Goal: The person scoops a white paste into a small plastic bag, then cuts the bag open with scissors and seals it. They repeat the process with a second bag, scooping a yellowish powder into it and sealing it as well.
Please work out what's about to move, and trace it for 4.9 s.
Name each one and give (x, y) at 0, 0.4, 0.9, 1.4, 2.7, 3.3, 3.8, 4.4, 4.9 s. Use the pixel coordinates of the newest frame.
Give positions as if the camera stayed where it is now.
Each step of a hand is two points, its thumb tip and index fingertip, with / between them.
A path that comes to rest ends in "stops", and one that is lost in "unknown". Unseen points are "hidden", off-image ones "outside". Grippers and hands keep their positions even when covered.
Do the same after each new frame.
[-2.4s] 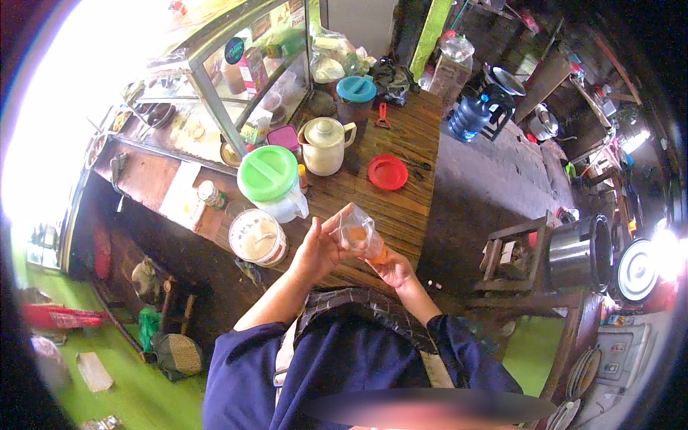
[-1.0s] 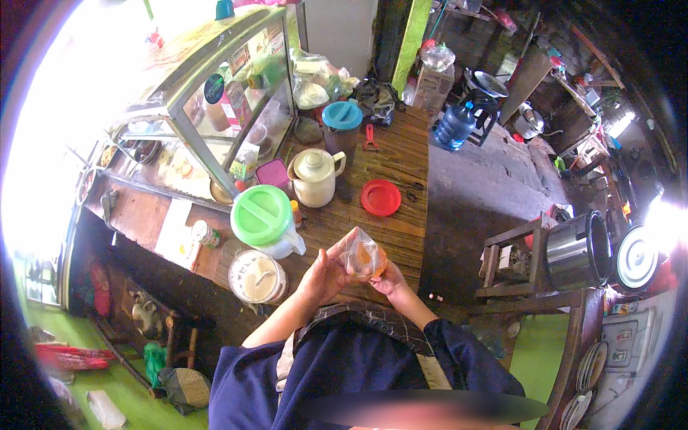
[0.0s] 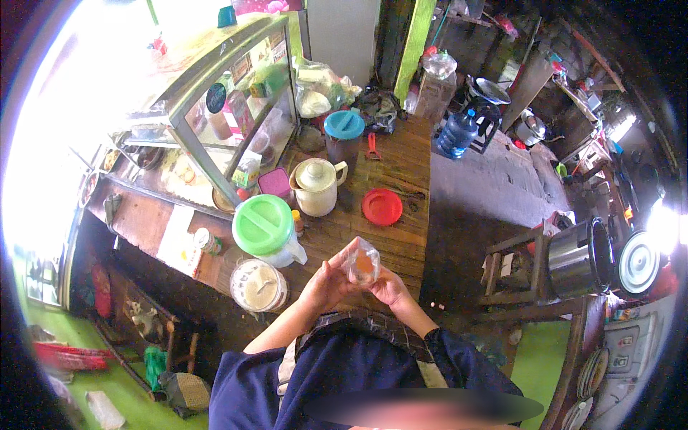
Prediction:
small clear plastic bag with orange-brown contents: (363, 264) (366, 267) (364, 268) (357, 278) (338, 233) stops
frosty white filled plastic bag: hidden hidden hidden hidden hidden hidden hidden (340, 36) (332, 85)
left hand: (322, 261)/(359, 243) (325, 260)/(361, 242) (325, 261)/(360, 243) (348, 274)/(357, 265) (336, 294)/(337, 279) (325, 288)/(332, 269) (184, 115)/(168, 96) (186, 99)/(181, 97) (184, 101)/(180, 99)
right hand: (376, 271)/(364, 258) (374, 262)/(363, 258) (374, 271)/(366, 263) (372, 270)/(364, 268) (338, 212)/(339, 208) (382, 141)/(382, 137) (385, 95)/(389, 97) (348, 63)/(374, 37) (347, 72)/(335, 67)

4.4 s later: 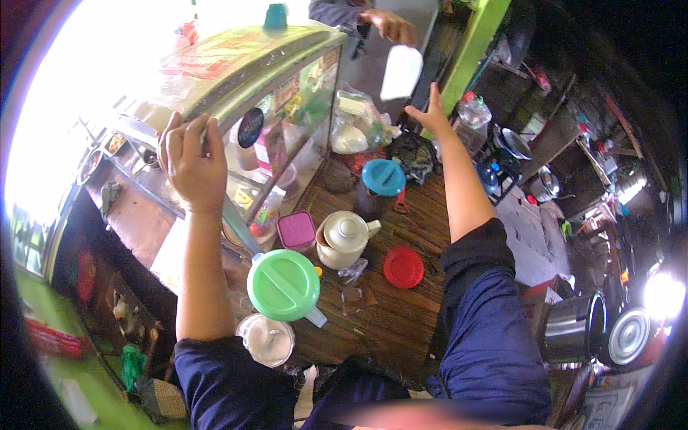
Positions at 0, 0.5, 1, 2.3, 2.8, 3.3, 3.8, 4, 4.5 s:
frosty white filled plastic bag: (401, 73) (387, 135) (409, 352) (351, 359) (354, 355) (352, 355) (352, 343) stops
dark stone pestle: (372, 257) (372, 257) (372, 257) (372, 257) (372, 257) (372, 257) (372, 257) (371, 251) (400, 264)
left hand: (212, 123)/(206, 119) (210, 125)/(204, 122) (377, 288)/(382, 267) (335, 360)/(334, 349) (343, 355)/(338, 352) (341, 358)/(340, 350) (358, 352)/(342, 323) stops
right hand: (405, 108)/(436, 84) (410, 126)/(393, 113) (429, 343)/(406, 320) (352, 375)/(348, 344) (355, 370)/(355, 339) (351, 370)/(357, 336) (375, 301)/(374, 294) (369, 256)/(375, 249) (402, 257)/(397, 259)

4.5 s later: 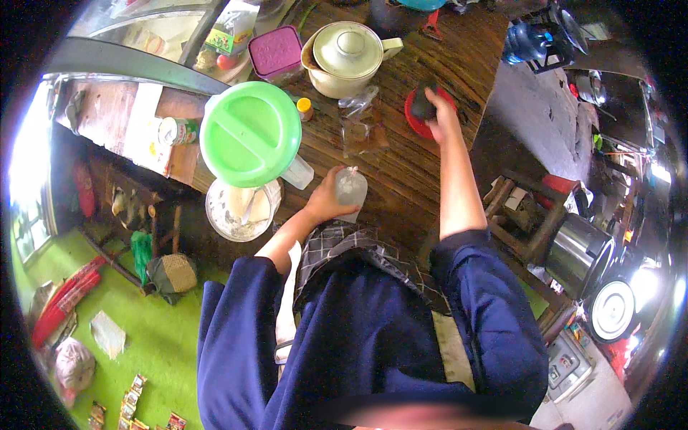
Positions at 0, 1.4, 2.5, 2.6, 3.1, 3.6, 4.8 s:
frosty white filled plastic bag: (349, 191) (344, 198) (344, 208) (343, 213) (334, 214) stops
dark stone pestle: (424, 102) (401, 214) stops
black-handled scissors: (464, 112) (464, 112) (461, 151) (455, 172) (379, 245) (361, 246) (365, 241)
left hand: (355, 208)/(339, 167) (351, 212)/(341, 168) (350, 186)/(352, 183) (349, 192)/(353, 187) (332, 190)/(332, 182) (330, 185)/(332, 177) (334, 184)/(337, 177)
right hand: (427, 93)/(419, 93) (440, 178)/(443, 171) (453, 160)/(457, 147) (447, 174)/(450, 157) (376, 243)/(367, 230) (361, 234)/(354, 236) (366, 232)/(358, 234)

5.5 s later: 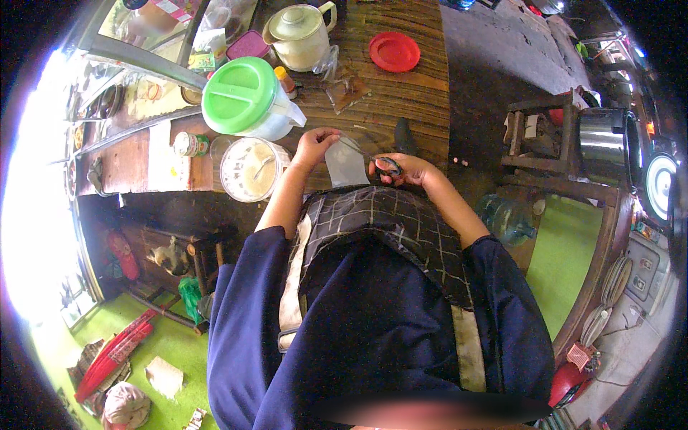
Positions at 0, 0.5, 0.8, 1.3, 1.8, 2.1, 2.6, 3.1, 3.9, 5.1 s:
frosty white filled plastic bag: (345, 162) (342, 162) (348, 163) (344, 162) (342, 161) (342, 160) (344, 162) (343, 164) (339, 162) (363, 156)
black-handled scissors: (373, 160) (362, 158) (374, 130) (365, 156) (360, 159) (359, 162) (366, 163) (365, 163) (355, 164) (416, 142)
left hand: (338, 137)/(338, 134) (332, 136)/(330, 131) (337, 139)/(334, 130) (334, 135)/(335, 132) (333, 135)/(333, 132) (332, 136)/(331, 130) (332, 138)/(332, 134) (330, 139)/(329, 136) (327, 138)/(326, 136) (383, 143)/(367, 120)
right hand: (376, 161)/(373, 174) (364, 166)/(360, 173) (377, 139)/(369, 148) (371, 153)/(369, 172) (361, 163)/(360, 174) (358, 175)/(356, 171) (371, 161)/(367, 175) (367, 162)/(366, 176) (356, 169)/(356, 178) (416, 151)/(403, 160)

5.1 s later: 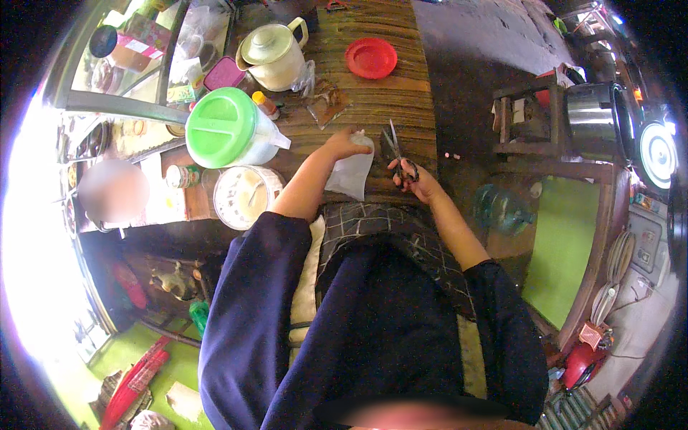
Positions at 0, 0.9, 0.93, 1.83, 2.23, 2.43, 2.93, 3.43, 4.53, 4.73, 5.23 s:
frosty white filled plastic bag: (353, 167) (343, 172) (343, 173) (344, 177) (344, 177) (345, 178) (337, 165) (343, 161) (346, 155) (346, 156) (342, 163)
black-handled scissors: (399, 155) (368, 168) (368, 169) (404, 126) (403, 116) stops
left hand: (370, 153)/(352, 130) (353, 167)/(339, 143) (353, 167)/(338, 143) (350, 159)/(341, 144) (338, 159)/(334, 155) (338, 167)/(332, 166) (340, 173)/(329, 157) (354, 177)/(338, 141) (359, 171)/(340, 134) (359, 170)/(338, 134) (359, 171)/(347, 135)
right hand: (403, 159)/(392, 168) (375, 171)/(371, 186) (374, 171)/(369, 185) (397, 138)/(412, 119) (388, 131)/(394, 107) (361, 160)/(348, 147) (345, 164)/(342, 155) (343, 127)/(344, 127) (358, 154)/(355, 149) (342, 140)/(344, 137) (339, 157)/(336, 150)

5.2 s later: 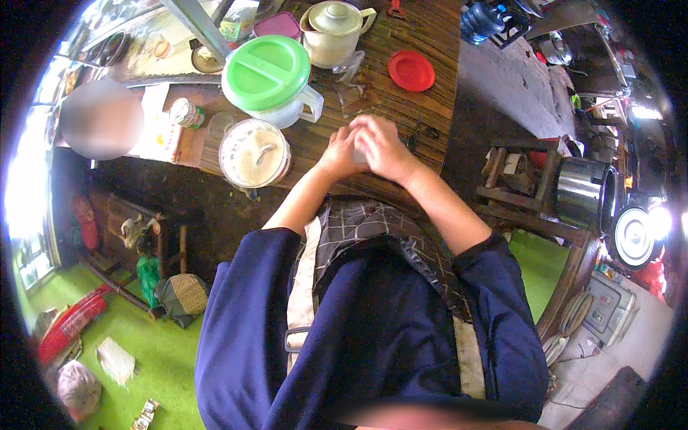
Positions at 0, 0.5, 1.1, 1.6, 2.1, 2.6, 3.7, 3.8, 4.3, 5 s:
left hand: (369, 167)/(371, 130) (368, 165)/(369, 131) (368, 172)/(365, 130) (362, 174)/(372, 134) (371, 160)/(365, 152) (355, 149)/(355, 151) (363, 144)/(358, 140) (369, 149)/(361, 138) (350, 137)/(348, 141) (365, 156)/(356, 125)
right hand: (364, 146)/(363, 139) (366, 164)/(363, 158) (400, 172)/(400, 167) (373, 151)/(372, 147) (371, 159)/(370, 153) (371, 151)/(369, 154) (364, 149)/(364, 150) (365, 147)/(364, 147) (369, 140)/(372, 139) (369, 146)/(370, 140)

